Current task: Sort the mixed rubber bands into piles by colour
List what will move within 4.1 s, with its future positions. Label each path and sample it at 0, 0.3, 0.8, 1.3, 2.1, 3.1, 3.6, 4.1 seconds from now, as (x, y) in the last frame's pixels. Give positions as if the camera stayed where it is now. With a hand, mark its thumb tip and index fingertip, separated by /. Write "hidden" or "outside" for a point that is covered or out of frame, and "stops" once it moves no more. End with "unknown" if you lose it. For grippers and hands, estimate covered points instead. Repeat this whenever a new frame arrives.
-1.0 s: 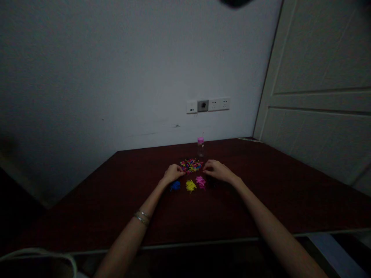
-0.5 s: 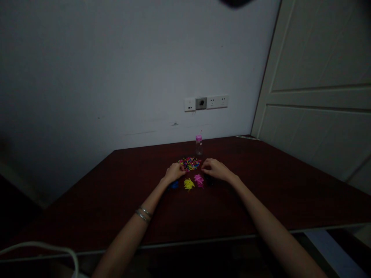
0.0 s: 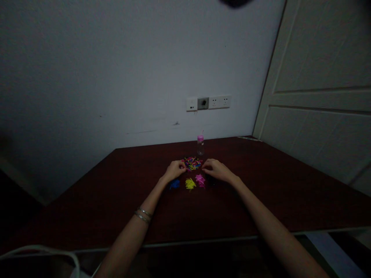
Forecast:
pink rubber band: (187, 169) (194, 169) (198, 171) (200, 176) hidden hidden hidden hidden
left hand: (185, 169)/(186, 170) (191, 169)/(192, 169) (191, 171)/(191, 172) (177, 167)/(178, 167) (180, 170)/(181, 170) (178, 163)/(179, 165) (176, 165)/(177, 165) (189, 165)/(188, 166)
right hand: (204, 170)/(202, 170) (198, 171)/(196, 167) (199, 172)/(198, 172) (202, 175)/(201, 175) (203, 171)/(202, 171) (204, 171)/(202, 171) (203, 171)/(202, 171) (192, 172)/(192, 166)

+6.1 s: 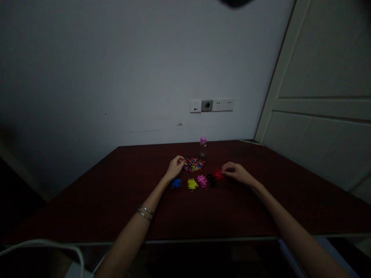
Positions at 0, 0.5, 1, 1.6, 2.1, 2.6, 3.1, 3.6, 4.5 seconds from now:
red rubber band: hidden hidden hidden (202, 167) (204, 162) (204, 165) (204, 168) (222, 170) hidden
left hand: (184, 161)/(185, 161) (187, 165)/(188, 165) (200, 171)/(199, 168) (201, 169)/(201, 168) (203, 164)/(203, 162) (202, 168)/(204, 164) (204, 171)/(206, 166) (200, 169)/(200, 163) (176, 163)/(177, 163)
right hand: (223, 172)/(222, 172) (225, 172)/(224, 172) (225, 172)/(223, 172) (225, 173)/(223, 173) (216, 165)/(215, 167) (206, 165)/(204, 167) (205, 168)/(204, 170) (224, 172)/(225, 174) (219, 160)/(217, 162)

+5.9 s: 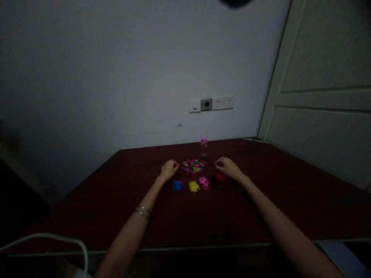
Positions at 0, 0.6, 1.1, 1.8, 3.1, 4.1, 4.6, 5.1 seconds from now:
yellow rubber band: hidden (193, 167) (196, 170) (194, 183) hidden hidden hidden hidden
red rubber band: hidden hidden hidden hidden (181, 168) (197, 172) (208, 167) (222, 172)
left hand: (177, 166)/(178, 167) (191, 167)/(192, 168) (196, 171)/(196, 172) (181, 163)/(184, 162) (180, 168)/(181, 168) (197, 175)/(198, 175) (191, 166)/(191, 167) (182, 164)/(182, 166)
right hand: (217, 166)/(215, 166) (200, 170)/(197, 166) (198, 173)/(196, 171) (196, 185)/(193, 184) (217, 162)/(215, 163) (202, 174)/(199, 173) (211, 167)/(210, 168) (223, 171)/(223, 173)

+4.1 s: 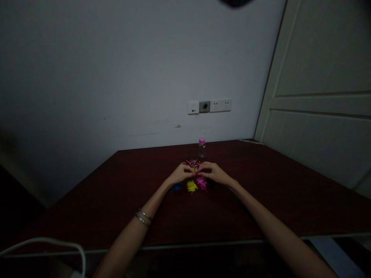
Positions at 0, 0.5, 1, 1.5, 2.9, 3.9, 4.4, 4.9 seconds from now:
red rubber band: (195, 172) (206, 167) (219, 173) hidden hidden hidden hidden hidden
red rubber band: hidden hidden hidden hidden hidden (192, 167) (194, 165) (199, 163)
left hand: (196, 175)/(196, 176) (189, 167)/(190, 167) (180, 164)/(181, 167) (178, 165)/(179, 168) (178, 167)/(180, 169) (192, 170)/(193, 168) (189, 169)/(189, 171) (187, 171)/(186, 171)
right hand: (200, 174)/(197, 173) (209, 168)/(208, 168) (220, 172)/(220, 173) (212, 165)/(210, 165) (208, 164)/(207, 165) (194, 166)/(194, 166) (196, 165)/(195, 165) (201, 163)/(201, 164)

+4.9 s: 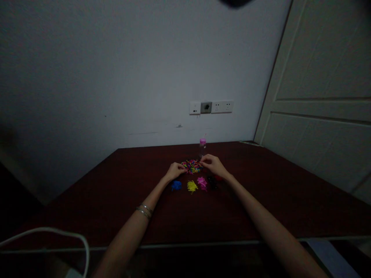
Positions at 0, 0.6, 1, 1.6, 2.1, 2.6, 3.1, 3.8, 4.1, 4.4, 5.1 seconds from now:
red rubber band: (200, 163) (218, 170) (222, 173) hidden hidden hidden hidden hidden hidden hidden hidden
red rubber band: hidden hidden hidden hidden hidden hidden (206, 171) (221, 171) (222, 172) hidden hidden
left hand: (187, 171)/(186, 171) (182, 167)/(182, 169) (182, 168)/(182, 169) (182, 168)/(182, 170) (182, 168)/(181, 170) (181, 168)/(181, 170) (181, 168)/(181, 170) (181, 169)/(181, 171) (181, 169)/(181, 170) (177, 166)/(178, 167) (183, 174)/(182, 175)
right hand: (201, 163)/(201, 164) (221, 169)/(220, 170) (225, 174)/(223, 172) (217, 177)/(213, 174) (220, 177)/(219, 176) (212, 169)/(211, 169) (208, 171)/(207, 172) (224, 170)/(222, 171) (224, 172)/(223, 172) (228, 168)/(227, 169) (229, 170)/(227, 170)

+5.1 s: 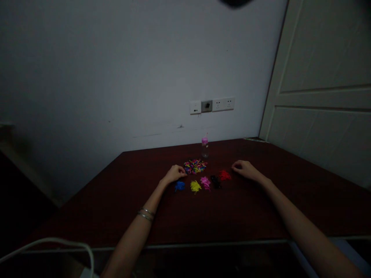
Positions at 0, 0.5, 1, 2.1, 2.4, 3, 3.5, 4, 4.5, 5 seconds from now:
blue rubber band: hidden (184, 171) (181, 168) (178, 183) hidden hidden hidden hidden hidden hidden
pink rubber band: hidden hidden hidden hidden hidden hidden hidden (206, 167) (206, 163) (205, 177)
left hand: (186, 175)/(185, 175) (183, 170)/(183, 171) (179, 167)/(181, 168) (176, 183)/(179, 183) (175, 181)/(178, 180) (176, 167)/(178, 165) (175, 166)/(177, 165) (176, 167)/(178, 165) stops
right hand: (233, 168)/(231, 169) (234, 169)/(232, 169) (234, 169)/(232, 170) (234, 169)/(232, 170) (234, 169)/(232, 170) (218, 167)/(215, 167) (207, 167)/(206, 167) (207, 167)/(207, 167) (208, 163)/(208, 164) (208, 176)/(207, 177)

